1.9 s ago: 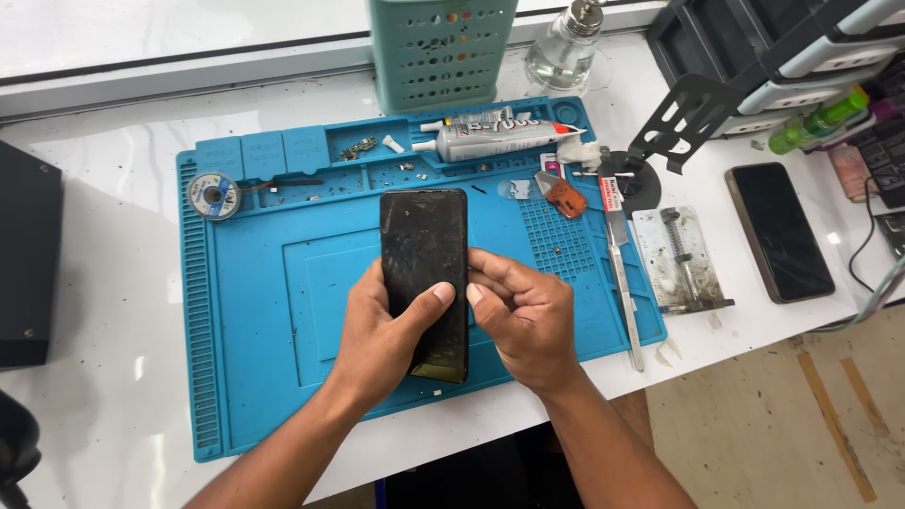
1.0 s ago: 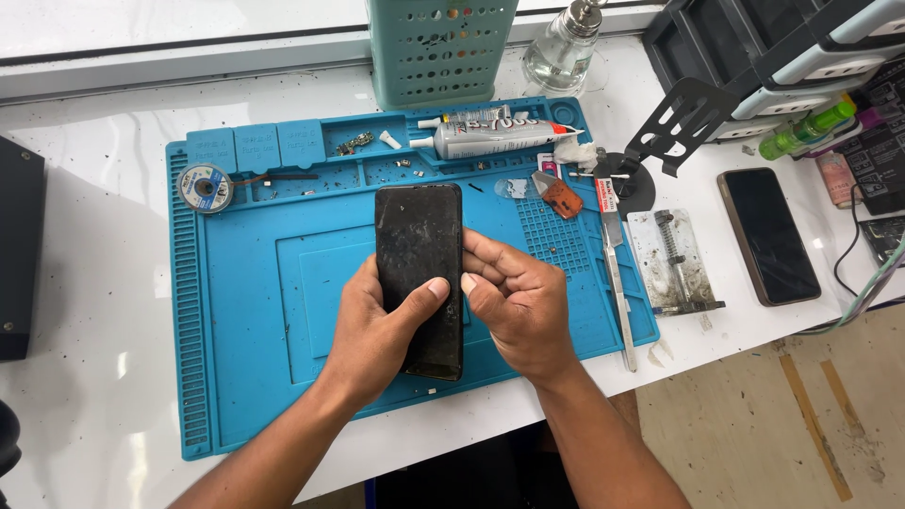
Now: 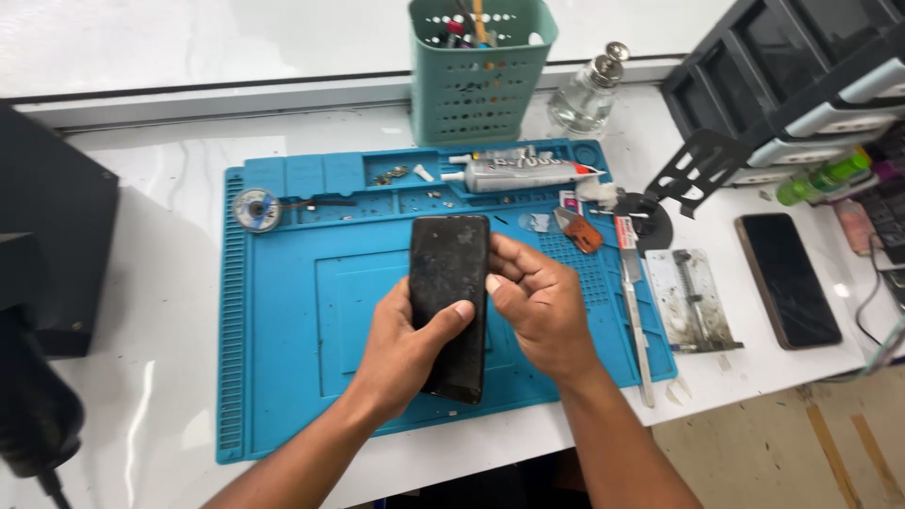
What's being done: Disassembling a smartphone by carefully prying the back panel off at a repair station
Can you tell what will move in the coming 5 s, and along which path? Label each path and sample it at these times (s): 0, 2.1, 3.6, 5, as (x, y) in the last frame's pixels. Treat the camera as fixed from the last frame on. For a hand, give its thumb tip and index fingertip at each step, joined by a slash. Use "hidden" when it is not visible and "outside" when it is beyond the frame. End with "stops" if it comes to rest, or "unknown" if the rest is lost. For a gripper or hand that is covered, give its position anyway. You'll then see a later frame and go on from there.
black smartphone with cracked screen: (448, 305) (453, 317) (454, 320) (458, 324)
right hand: (486, 278)/(470, 234) (493, 290)/(490, 234) (496, 291)/(492, 231) (492, 292)/(484, 234)

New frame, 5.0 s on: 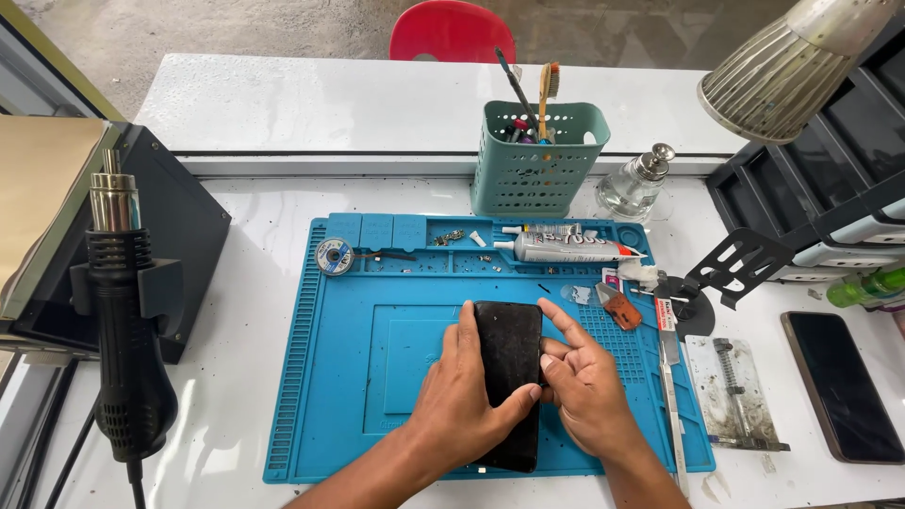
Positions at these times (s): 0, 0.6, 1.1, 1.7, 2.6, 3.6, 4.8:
black smartphone with cracked screen: (506, 382) (502, 388) (502, 388) (504, 390) (503, 396) (499, 380) (485, 384)
left hand: (534, 388)/(468, 299) (538, 392)/(472, 299) (540, 395)/(470, 297) (542, 396)/(475, 300) (542, 401)/(476, 301) (534, 396)/(480, 310) (523, 402)/(493, 310)
right hand: (542, 355)/(537, 300) (534, 364)/(535, 304) (539, 358)/(537, 308) (546, 347)/(535, 311) (550, 341)/(535, 319) (555, 337)/(542, 317) (559, 352)/(543, 341)

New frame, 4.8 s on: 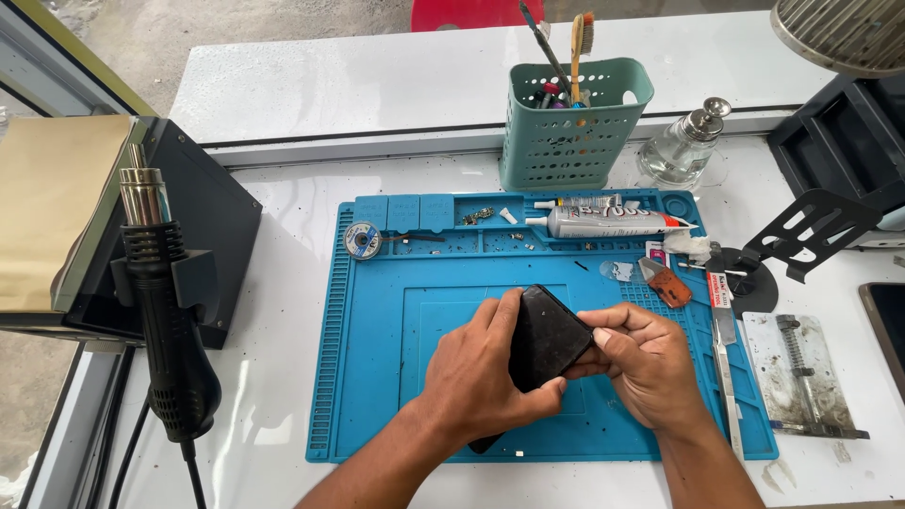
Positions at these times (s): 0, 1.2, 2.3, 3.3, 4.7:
black smartphone with cracked screen: (519, 365) (529, 392) (533, 401) (536, 398) (533, 393)
left hand: (560, 384)/(525, 289) (563, 432)/(558, 331) (559, 451)/(569, 346) (562, 443)/(586, 338) (546, 437)/(583, 334)
right hand: (598, 332)/(580, 320) (608, 368)/(576, 317) (606, 367)/(580, 340) (613, 360)/(590, 331) (606, 350)/(591, 350)

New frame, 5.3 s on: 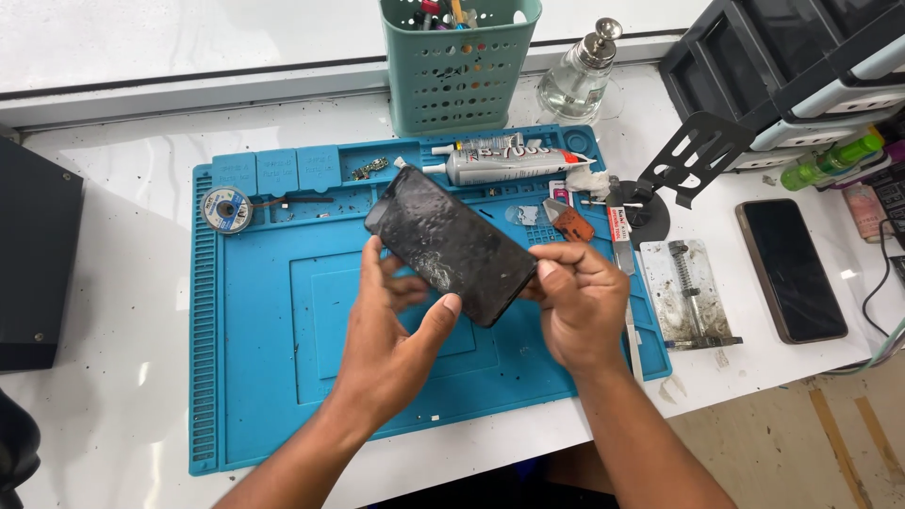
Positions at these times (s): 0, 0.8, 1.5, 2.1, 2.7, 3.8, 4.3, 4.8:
black smartphone with cracked screen: (450, 246) (405, 265) (429, 273) (454, 281) (463, 285) (471, 294) stops
left hand: (452, 295)/(366, 232) (453, 323)/(344, 232) (454, 358)/(379, 225) (470, 356)/(408, 224) (469, 363)/(421, 233) (470, 370)/(431, 238) stops
right hand: (544, 263)/(534, 252) (474, 334)/(472, 302) (492, 324)/(466, 292) (480, 331)/(470, 297) (491, 322)/(480, 291) (503, 307)/(493, 267) (508, 300)/(523, 235) (512, 297)/(534, 230)

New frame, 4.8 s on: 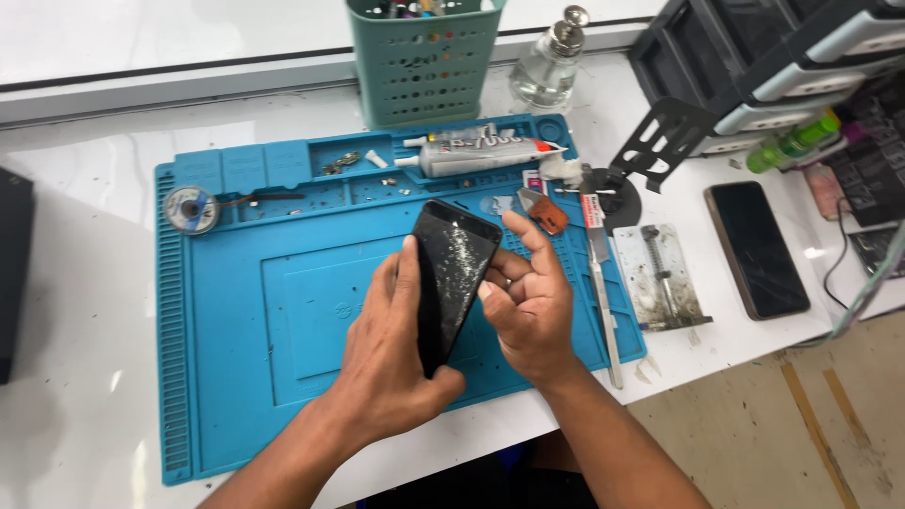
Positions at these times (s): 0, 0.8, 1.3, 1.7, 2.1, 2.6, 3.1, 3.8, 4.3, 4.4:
left hand: (445, 369)/(408, 234) (445, 374)/(413, 237) (446, 374)/(416, 238) stops
right hand: (485, 286)/(505, 219) (491, 275)/(491, 225) (498, 267)/(495, 227) (495, 269)/(493, 218) (496, 267)/(494, 222) (500, 264)/(495, 230) (509, 257)/(499, 228) (516, 254)/(511, 232) (517, 254)/(510, 239) (516, 255)/(512, 240)

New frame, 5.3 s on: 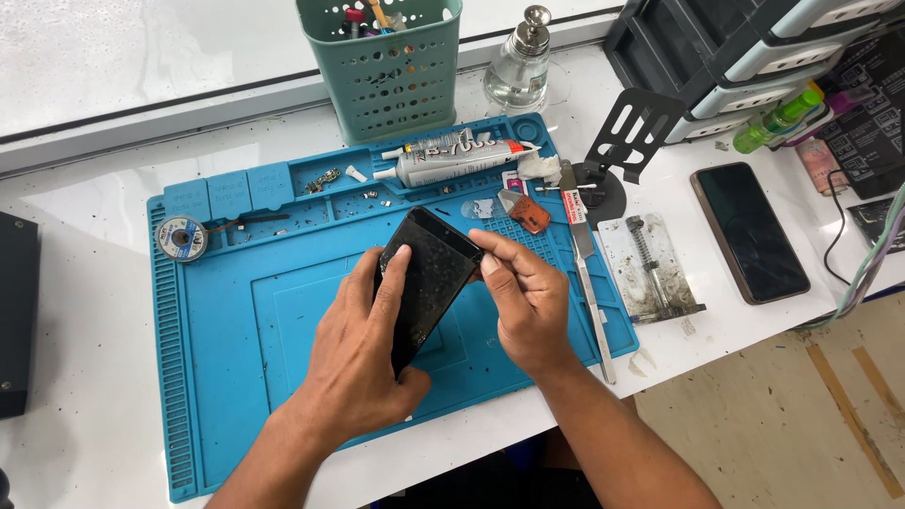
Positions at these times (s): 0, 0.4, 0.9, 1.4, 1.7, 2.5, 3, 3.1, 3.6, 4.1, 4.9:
black smartphone with cracked screen: (416, 290) (414, 293) (409, 294) (404, 301) (402, 299) (388, 307) (378, 319) (379, 316) (369, 322) (389, 319) (387, 322)
left hand: (409, 371)/(404, 250) (407, 372)/(406, 251) (405, 373)/(407, 252) (397, 365)/(392, 240) (421, 336)/(375, 239) (420, 338)/(380, 245) (417, 353)/(389, 244) (419, 357)/(392, 243) (413, 359)/(399, 255) stops
right hand: (489, 261)/(475, 233) (485, 258)/(469, 236) (483, 261)/(471, 242) (479, 270)/(469, 249) (473, 280)/(465, 263) (463, 285)/(480, 273) (456, 293)/(474, 275) (459, 294)/(467, 268) (452, 305)/(439, 262) stops

